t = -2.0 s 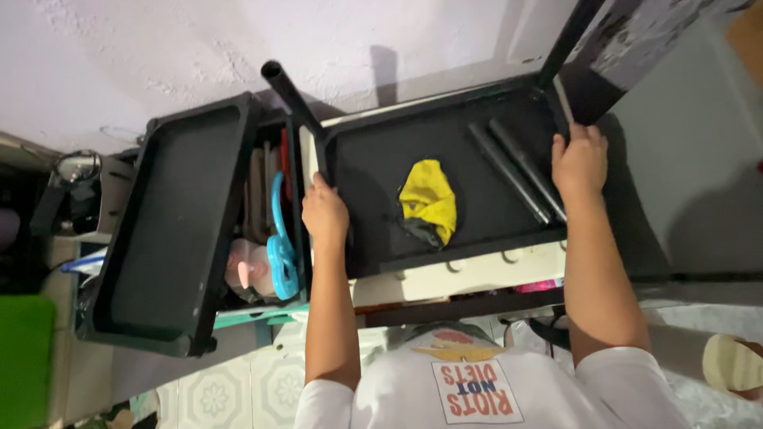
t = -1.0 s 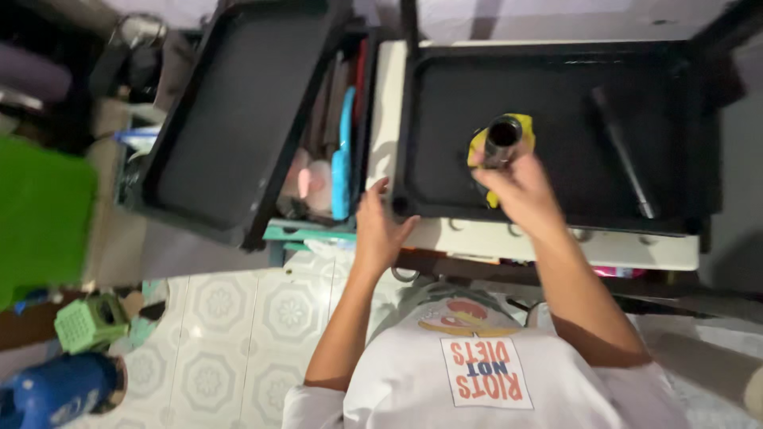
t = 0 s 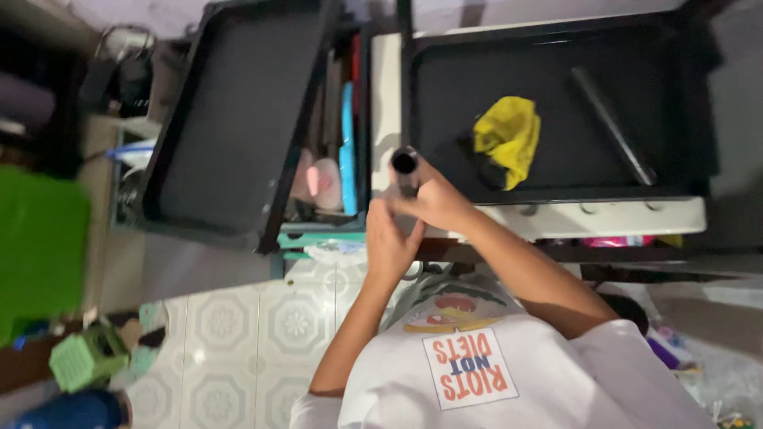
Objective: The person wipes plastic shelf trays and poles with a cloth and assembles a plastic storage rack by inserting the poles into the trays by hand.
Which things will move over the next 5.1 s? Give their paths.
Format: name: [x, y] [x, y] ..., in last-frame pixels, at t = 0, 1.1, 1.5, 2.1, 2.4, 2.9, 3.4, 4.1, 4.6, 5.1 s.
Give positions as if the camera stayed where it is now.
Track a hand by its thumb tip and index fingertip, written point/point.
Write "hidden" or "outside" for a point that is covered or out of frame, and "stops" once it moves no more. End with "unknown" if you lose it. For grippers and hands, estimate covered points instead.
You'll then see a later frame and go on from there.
yellow and gray cloth: [507, 141] [507, 141] [507, 141] [533, 132] [585, 138] [608, 63] [451, 44] [411, 92] [495, 85] [554, 52]
black plastic pole: [613, 125] outside [762, 177] outside stops
left hand: [421, 221]/[400, 201] [663, 208]/[661, 178] [663, 206]/[662, 179] [528, 152]/[527, 125] [552, 142]/[548, 123] [542, 126]/[531, 73] [546, 69]/[541, 10] [519, 184]/[508, 137] [524, 172]/[521, 134] [524, 137]/[496, 92]
right hand: [390, 181]/[394, 181] [717, 150]/[719, 164] [712, 157]/[709, 172] [591, 180]/[615, 149] [599, 149]/[640, 108] [600, 73]/[616, 50] [457, 71]/[465, 31] [417, 119]/[398, 102] [525, 84]/[518, 57] [530, 85]/[529, 58]

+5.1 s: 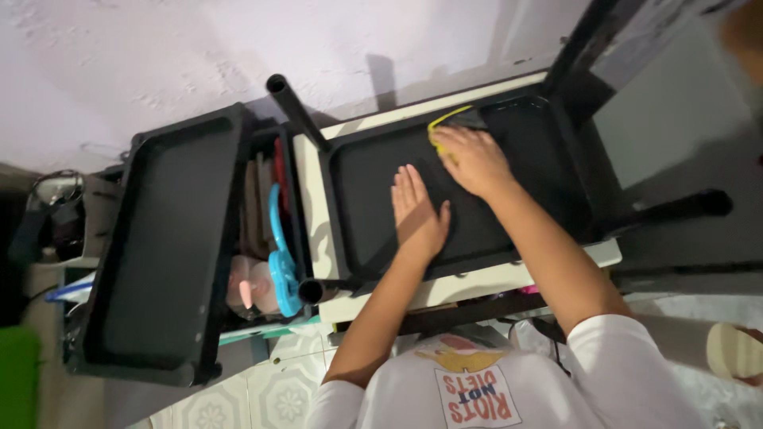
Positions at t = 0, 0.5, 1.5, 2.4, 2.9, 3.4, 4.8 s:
yellow and gray cloth: [454, 126] [527, 123] [354, 165] [505, 225] [557, 211] [570, 206] [549, 221]
left hand: [446, 204]/[411, 169] [445, 205]/[408, 173] [425, 278]/[411, 265] [431, 273]/[392, 236] [523, 244]/[534, 213] [554, 233]/[564, 222] [538, 244]/[541, 232]
right hand: [439, 159]/[432, 137] [487, 131]/[504, 114] [361, 194]/[345, 175] [515, 252]/[505, 245] [568, 247]/[565, 233] [561, 256]/[568, 238] [559, 253]/[562, 239]

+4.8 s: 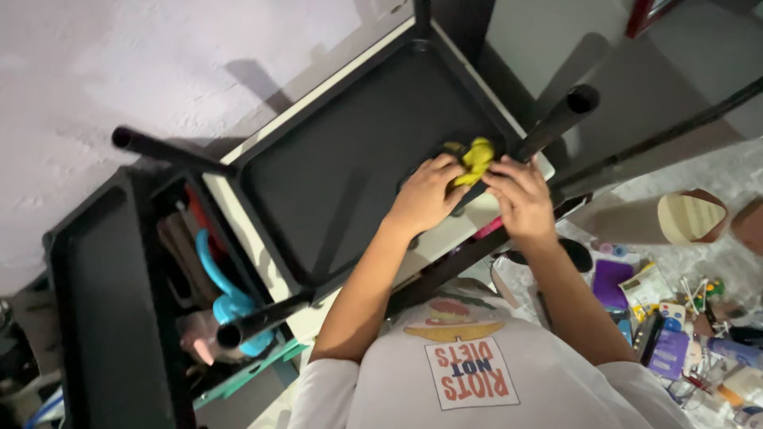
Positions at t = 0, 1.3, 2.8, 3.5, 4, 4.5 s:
yellow and gray cloth: [467, 163] [388, 155] [356, 133] [443, 131] [323, 242] [415, 207]
black plastic pole: [265, 318] [265, 318] [265, 318] [265, 318] [265, 318] [271, 292]
left hand: [466, 190]/[464, 176] [408, 218]/[405, 204] [401, 251]/[349, 206] [393, 251]/[328, 211] [355, 320]/[324, 324] [304, 291]/[290, 284]
right hand: [487, 190]/[483, 177] [465, 161]/[454, 135] [316, 147]/[336, 102] [410, 145]/[429, 97] [312, 250]/[300, 236] [409, 242]/[402, 222]

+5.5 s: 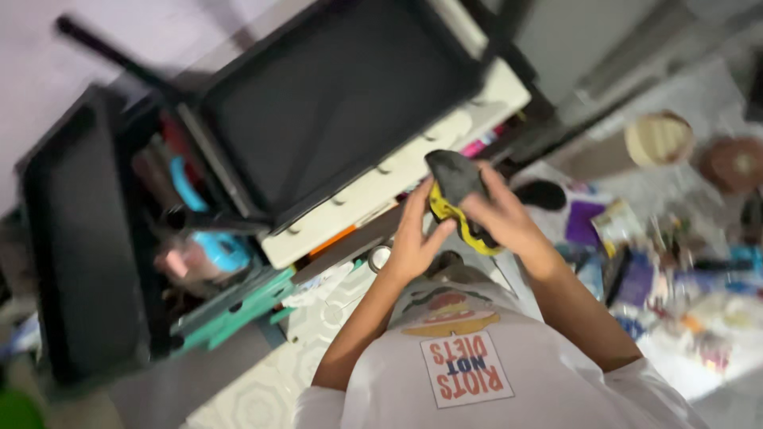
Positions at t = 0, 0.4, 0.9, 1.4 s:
yellow and gray cloth: [459, 198] [544, 251] [666, 395] [694, 382]
left hand: [449, 228]/[426, 185] [519, 251]/[525, 238] [613, 371]/[634, 362] [620, 264]/[609, 227]
right hand: [473, 189]/[466, 169] [577, 271]/[580, 258] [697, 410]/[704, 402] [648, 342]/[668, 333]

